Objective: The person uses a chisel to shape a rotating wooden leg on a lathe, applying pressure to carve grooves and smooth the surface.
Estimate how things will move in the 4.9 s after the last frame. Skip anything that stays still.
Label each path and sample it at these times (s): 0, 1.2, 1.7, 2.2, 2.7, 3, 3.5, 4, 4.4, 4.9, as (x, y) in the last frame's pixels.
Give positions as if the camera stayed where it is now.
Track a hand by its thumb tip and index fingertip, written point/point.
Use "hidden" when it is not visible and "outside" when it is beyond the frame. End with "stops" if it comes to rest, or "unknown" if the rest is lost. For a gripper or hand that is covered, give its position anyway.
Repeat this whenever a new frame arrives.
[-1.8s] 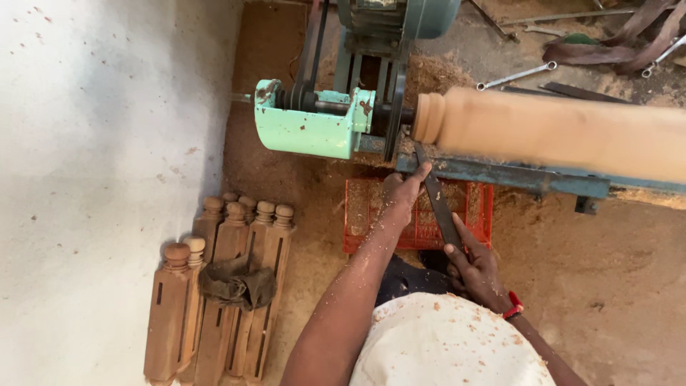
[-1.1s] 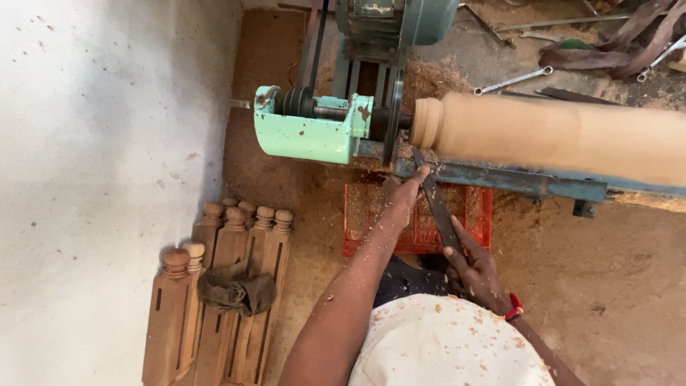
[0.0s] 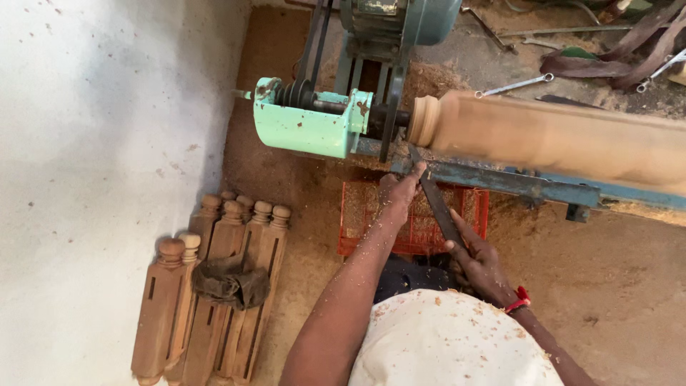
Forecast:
long dark flat metal chisel: (439, 210) (438, 209) (442, 207) (431, 210) (424, 216) stops
left hand: (424, 164)/(414, 187) (424, 169)/(399, 181) (431, 169)/(419, 186) (432, 167)/(408, 178) (430, 173)/(416, 190) (432, 173)/(422, 190) (427, 170)/(410, 189) (427, 169)/(412, 186) (429, 171)/(412, 189) (430, 173)/(405, 192)
right hand: (447, 245)/(452, 211) (450, 248)/(455, 215) (450, 247)/(456, 216) (423, 255)/(443, 224) (410, 257)/(434, 228) (413, 253)/(434, 227) (411, 254)/(432, 227) (409, 249)/(430, 222) (410, 251)/(432, 225) (415, 254)/(435, 225)

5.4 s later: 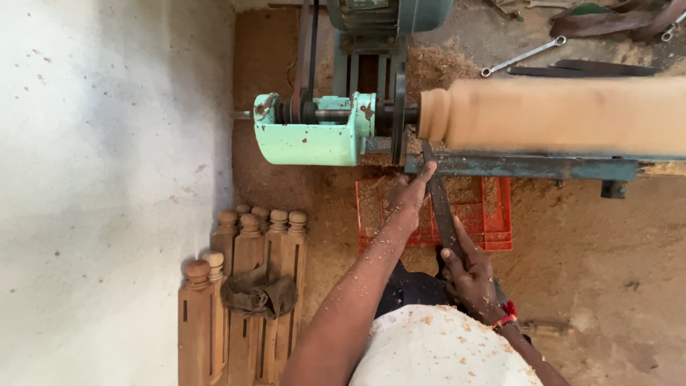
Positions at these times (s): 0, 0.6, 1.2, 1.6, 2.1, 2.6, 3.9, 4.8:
left hand: (432, 164)/(418, 182) (426, 162)/(419, 181) (424, 160)/(414, 174) (427, 162)/(416, 183) (431, 164)/(425, 185) (429, 162)/(422, 182) (417, 160)/(411, 178) (420, 160)/(415, 180)
right hand: (445, 252)/(457, 217) (456, 249)/(458, 212) (456, 247)/(459, 211) (446, 251)/(455, 214) (439, 253)/(452, 219) (448, 251)/(456, 215) (459, 243)/(457, 206) (458, 243)/(458, 205)

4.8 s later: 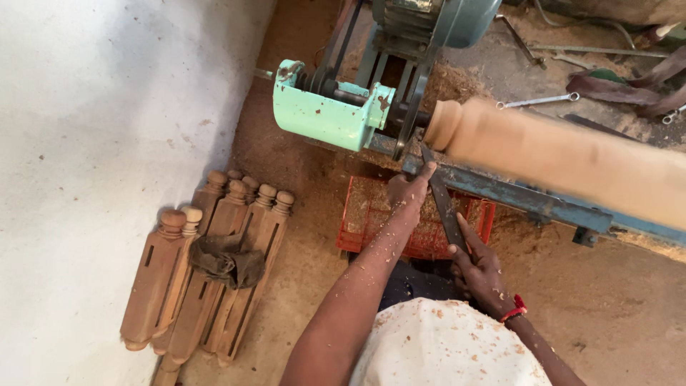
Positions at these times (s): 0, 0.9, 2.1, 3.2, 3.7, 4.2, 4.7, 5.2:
long dark flat metal chisel: (444, 206) (439, 208) (441, 209) (443, 208) (442, 206) (442, 208) (431, 218) (423, 219)
left hand: (434, 166)/(421, 185) (437, 163)/(411, 180) (436, 168)/(419, 184) (432, 168)/(418, 188) (427, 166)/(411, 188) (432, 166)/(409, 185) (437, 176)/(419, 188) (441, 179)/(416, 192)
right hand: (450, 249)/(459, 216) (437, 249)/(451, 216) (442, 251)/(455, 219) (450, 252)/(456, 217) (452, 251)/(458, 217) (448, 254)/(455, 220) (417, 264)/(441, 235) (399, 257)/(430, 235)

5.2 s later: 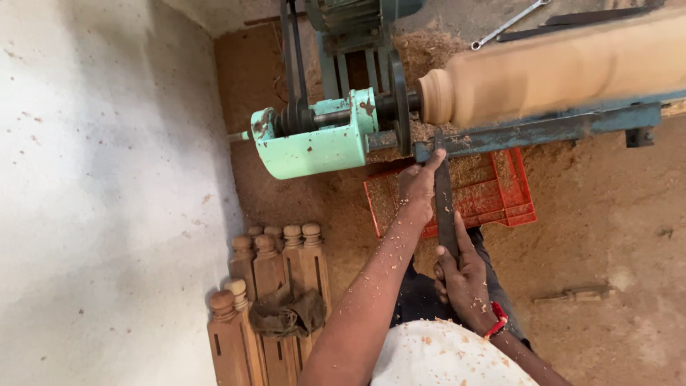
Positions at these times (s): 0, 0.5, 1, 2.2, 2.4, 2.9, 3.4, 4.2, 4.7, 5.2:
right hand: (440, 251)/(458, 214) (434, 250)/(455, 214) (435, 248)/(454, 213) (441, 250)/(459, 213) (443, 248)/(460, 211) (445, 250)/(461, 213) (448, 249)/(462, 211) (457, 247)/(467, 209) (463, 245)/(469, 203) (466, 241)/(468, 202)

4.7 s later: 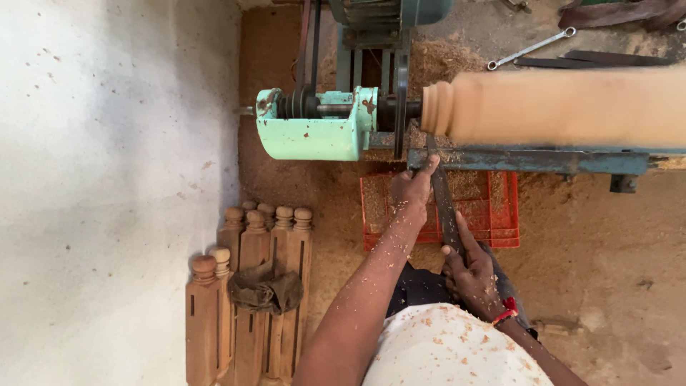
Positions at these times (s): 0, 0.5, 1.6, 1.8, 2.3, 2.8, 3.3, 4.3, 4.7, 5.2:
left hand: (437, 159)/(428, 180) (432, 157)/(422, 179) (440, 158)/(426, 180) (439, 158)/(427, 177) (439, 158)/(425, 179) (432, 153)/(424, 175) (426, 152)/(422, 176) (425, 152)/(422, 172) (430, 155)/(426, 173) (435, 155)/(424, 178)
right hand: (445, 250)/(458, 212) (449, 247)/(457, 211) (432, 251)/(452, 217) (429, 250)/(450, 218) (434, 251)/(452, 214) (441, 247)/(454, 210) (449, 243)/(455, 204) (450, 243)/(455, 201) (442, 247)/(452, 208) (438, 250)/(452, 215)

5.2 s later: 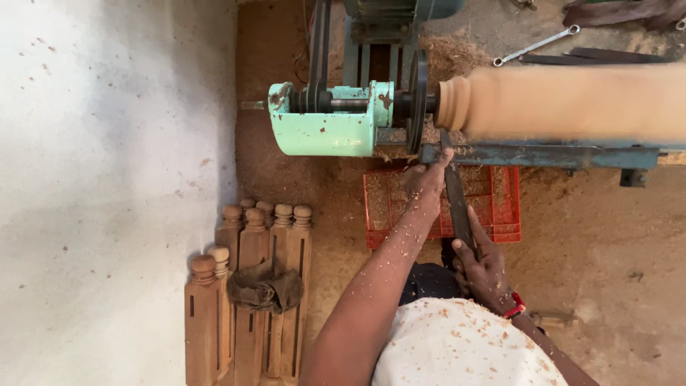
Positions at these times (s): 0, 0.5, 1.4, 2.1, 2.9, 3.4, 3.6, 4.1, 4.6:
left hand: (451, 150)/(438, 174) (456, 152)/(443, 174) (450, 150)/(440, 175) (439, 149)/(433, 171) (435, 148)/(429, 171) (443, 152)/(431, 168) (449, 154)/(433, 175) (458, 158)/(431, 171) (466, 157)/(444, 175)
right hand: (457, 245)/(470, 210) (453, 247)/(469, 212) (463, 243)/(474, 207) (467, 238)/(472, 200) (476, 235)/(477, 196) (473, 243)/(477, 206) (468, 246)/(477, 209) (463, 250)/(477, 215) (461, 247)/(479, 214)

